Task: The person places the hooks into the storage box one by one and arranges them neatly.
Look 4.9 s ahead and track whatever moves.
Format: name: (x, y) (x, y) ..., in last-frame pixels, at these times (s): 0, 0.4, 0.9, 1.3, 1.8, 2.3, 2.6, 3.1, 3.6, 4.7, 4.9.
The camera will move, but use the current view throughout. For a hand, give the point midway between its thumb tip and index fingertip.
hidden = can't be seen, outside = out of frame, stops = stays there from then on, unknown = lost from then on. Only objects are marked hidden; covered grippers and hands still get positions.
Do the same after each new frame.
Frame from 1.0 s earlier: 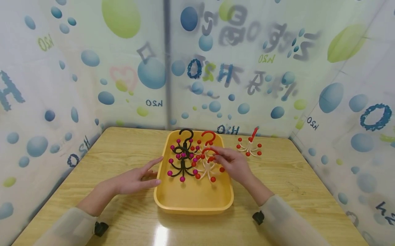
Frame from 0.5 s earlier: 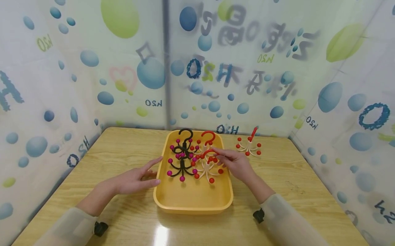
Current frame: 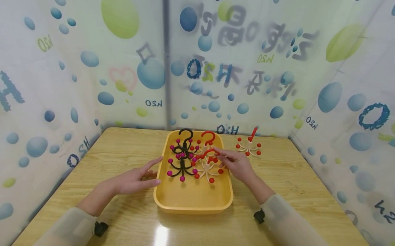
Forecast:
right hand: (213, 153) (213, 153) (220, 153) (230, 157) (242, 161) (251, 157) (255, 152) (257, 138) (255, 130) stops

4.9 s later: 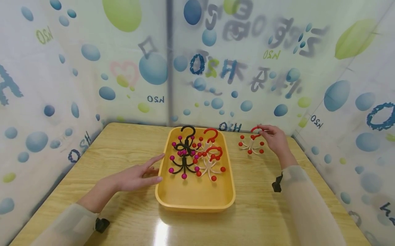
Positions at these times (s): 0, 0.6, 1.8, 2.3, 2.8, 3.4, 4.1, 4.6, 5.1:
white multi-prong hanger with red hook and balls: (252, 142) (252, 142) (256, 168) (244, 177) (212, 180) (196, 180) stops
right hand: (256, 129) (257, 130) (264, 152) (257, 162) (222, 165) (198, 165) (196, 166) (198, 169) (198, 170)

